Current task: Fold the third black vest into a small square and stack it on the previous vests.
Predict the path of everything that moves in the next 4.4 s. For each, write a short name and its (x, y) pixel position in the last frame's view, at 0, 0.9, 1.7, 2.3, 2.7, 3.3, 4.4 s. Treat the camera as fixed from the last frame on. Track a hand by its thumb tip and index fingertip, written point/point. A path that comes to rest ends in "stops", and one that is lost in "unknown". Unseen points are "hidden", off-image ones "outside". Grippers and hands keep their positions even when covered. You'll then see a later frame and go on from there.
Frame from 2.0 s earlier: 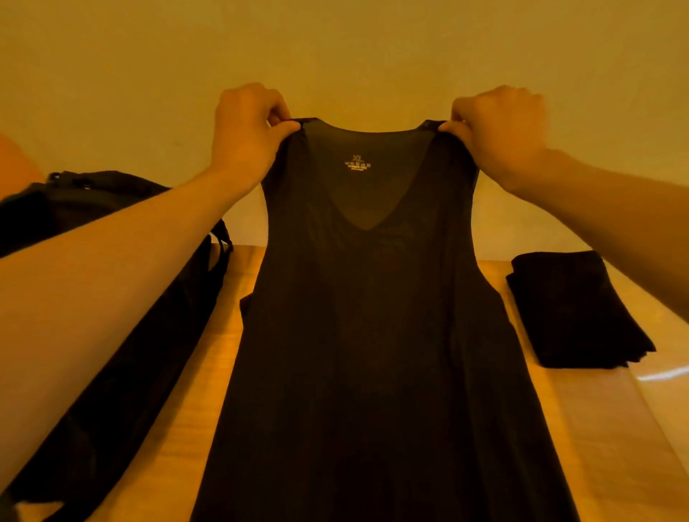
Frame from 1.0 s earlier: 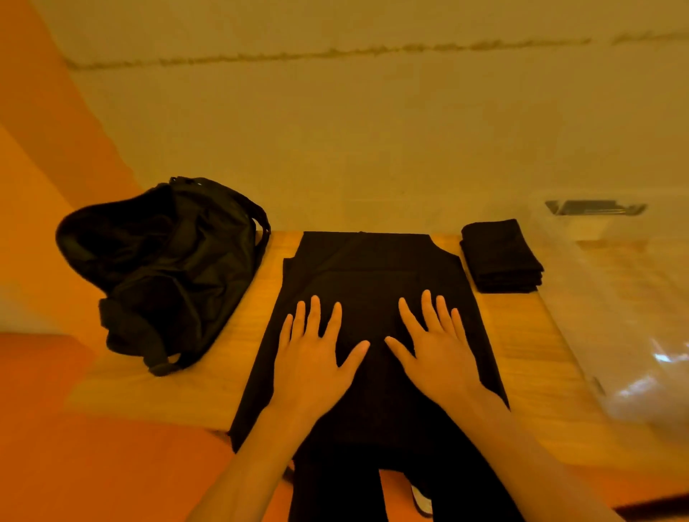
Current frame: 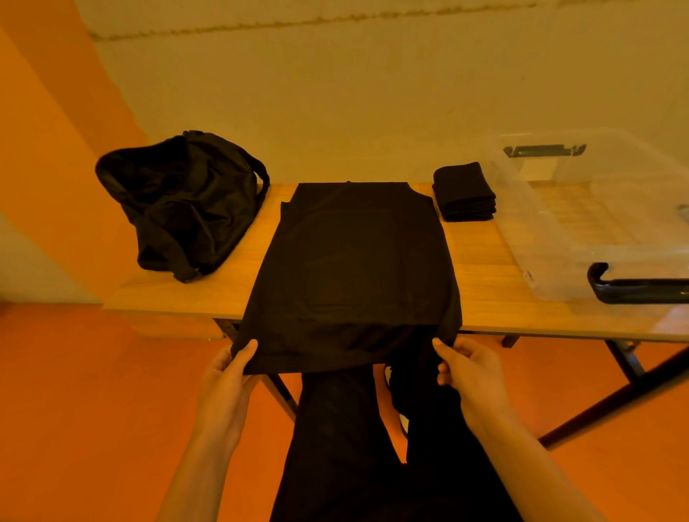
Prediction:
black sleeveless vest: (353, 267) (357, 243) outside (348, 250) (349, 268) (346, 277) (342, 249)
left hand: (259, 345)/(259, 340) (255, 280)/(256, 271) outside (229, 313)/(223, 306) (223, 348)/(226, 349) (227, 367)/(215, 373) (317, 229)/(301, 212)
right hand: (434, 340)/(436, 351) (462, 254)/(461, 261) outside (471, 309)/(471, 319) (473, 350)/(475, 375) (466, 364)/(481, 367) (365, 233)/(380, 209)

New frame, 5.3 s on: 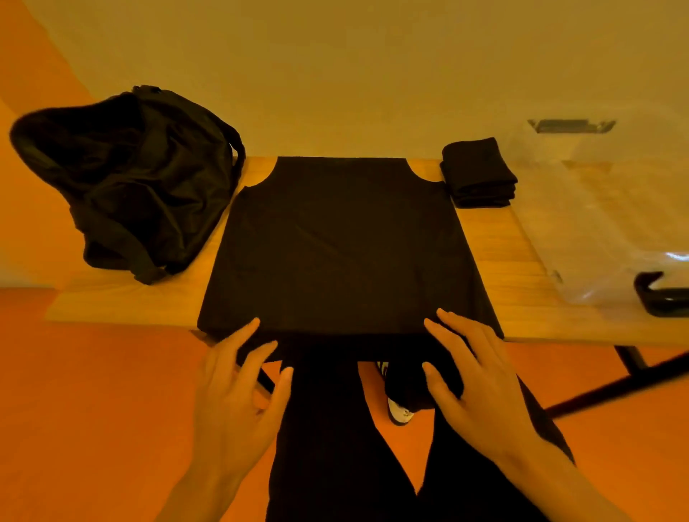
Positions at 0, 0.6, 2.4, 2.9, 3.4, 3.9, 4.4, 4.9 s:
black sleeveless vest: (347, 248) (347, 248) (348, 275) (342, 260) (345, 238) (346, 232) (352, 235) (342, 232)
left hand: (291, 366)/(279, 342) (264, 361)/(231, 344) (161, 388)/(154, 377) (163, 307)/(158, 313) (216, 167)/(216, 178) (232, 134)/(225, 140) (258, 138)/(244, 131) (307, 241)/(282, 210)
right hand: (423, 361)/(423, 317) (463, 366)/(468, 372) (564, 342)/(549, 339) (548, 265)/(538, 276) (471, 162)/(468, 185) (449, 140)/(452, 151) (434, 139)/(448, 134) (378, 232)/(393, 206)

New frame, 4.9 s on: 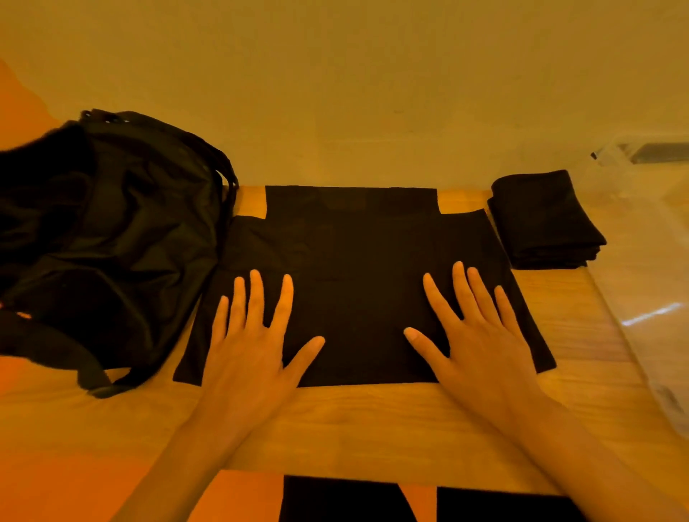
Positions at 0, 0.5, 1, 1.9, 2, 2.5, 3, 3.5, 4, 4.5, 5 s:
black sleeveless vest: (361, 293) (373, 359) (374, 355) (376, 355) (378, 355) (375, 348) (372, 348) (370, 347) (363, 343) (349, 346) (351, 337)
left hand: (317, 331)/(284, 276) (319, 433)/(288, 366) (306, 316)/(277, 263) (244, 273)/(230, 272) (238, 266)/(235, 262) (227, 235)/(220, 225) (254, 234)/(242, 223) (310, 342)/(277, 286) (302, 288)/(269, 245) (416, 312)/(405, 254) (512, 325)/(513, 263)
right hand: (414, 326)/(430, 272) (449, 464)/(457, 360) (451, 320)/(472, 274) (527, 273)/(531, 280) (534, 270)/(538, 277) (546, 245)/(546, 252) (491, 268)/(511, 233) (441, 318)/(462, 266) (423, 288)/(441, 245) (451, 385)/(458, 312) (507, 447)/(519, 364)

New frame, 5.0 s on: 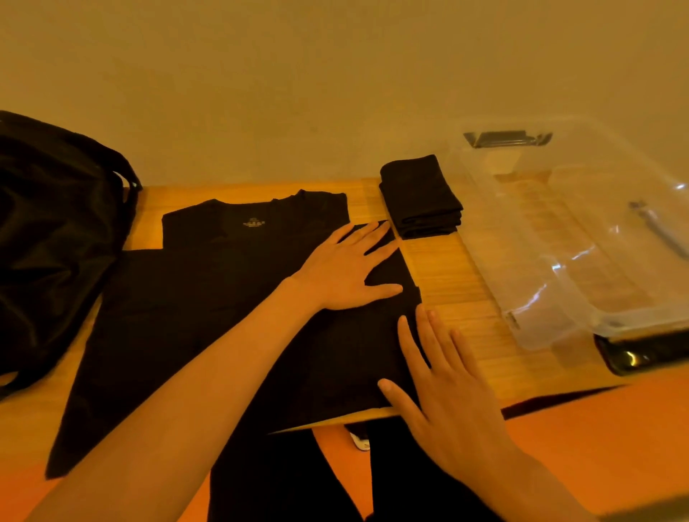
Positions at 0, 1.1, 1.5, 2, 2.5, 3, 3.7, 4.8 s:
black sleeveless vest: (258, 312) (259, 321) (260, 322) (276, 313) (276, 317) (282, 319) (282, 322) (273, 329)
left hand: (400, 285)/(400, 235) (210, 345)/(187, 289) (188, 404)/(157, 346) (158, 388)/(130, 331) (205, 318)/(175, 270) (222, 225)/(199, 202) (197, 206)/(192, 202) (178, 290)/(184, 283)
right hand: (385, 374)/(403, 313) (240, 268)/(249, 235) (119, 305)/(109, 271) (183, 290)/(179, 245) (230, 284)/(243, 239) (311, 210)/(327, 189) (311, 192)/(320, 191) (337, 274)/(330, 263)

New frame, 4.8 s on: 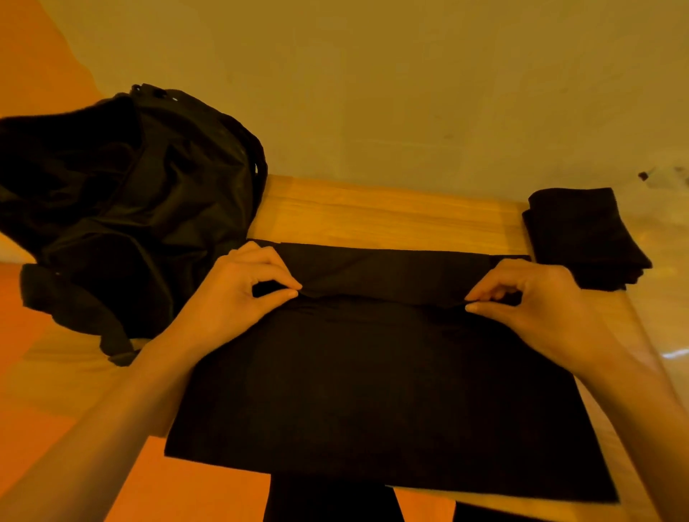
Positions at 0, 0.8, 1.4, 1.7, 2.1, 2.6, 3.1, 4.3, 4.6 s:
black sleeveless vest: (388, 361) (383, 357) (382, 354) (389, 357) (394, 356) (396, 364) (389, 371) (394, 390) (394, 399)
left hand: (299, 294)/(304, 287) (345, 275)/(332, 224) (347, 269)/(335, 221) (356, 267)/(334, 221) (357, 274)/(337, 226) (336, 402)/(331, 321) (316, 463)/(304, 380) (181, 457)/(207, 428) (188, 478)/(198, 451)
right hand: (469, 314)/(465, 301) (407, 273)/(419, 233) (409, 267)/(420, 228) (460, 263)/(470, 225) (463, 275)/(478, 238) (467, 318)/(469, 265) (534, 486)/(490, 381) outside/(575, 494) outside/(589, 475)

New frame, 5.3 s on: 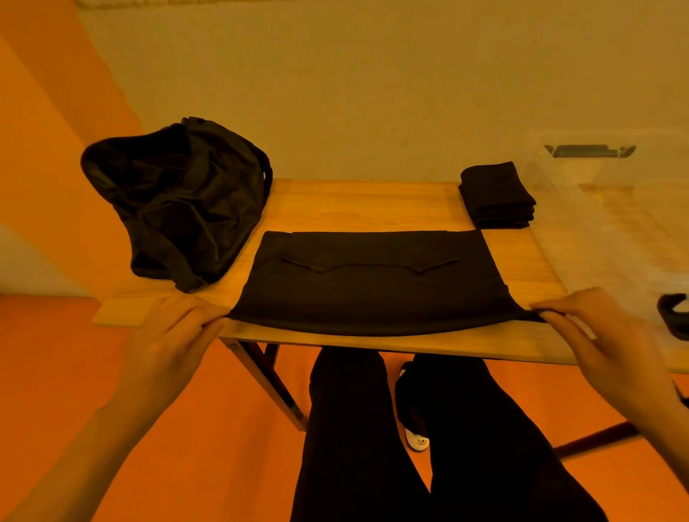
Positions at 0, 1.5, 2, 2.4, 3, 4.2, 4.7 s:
black sleeveless vest: (375, 282) (373, 258) (373, 260) (375, 260) (372, 261) (381, 262) (384, 263)
left hand: (223, 320)/(223, 308) (353, 252)/(330, 223) (324, 248)/(303, 217) (325, 244)/(302, 217) (334, 248)/(304, 223) (345, 240)/(310, 214) (362, 239)/(325, 212)
right hand: (546, 315)/(533, 302) (382, 248)/(394, 225) (397, 248)/(409, 224) (438, 250)/(453, 226) (418, 248)/(431, 222) (425, 257)/(439, 227) (407, 283)/(402, 240)

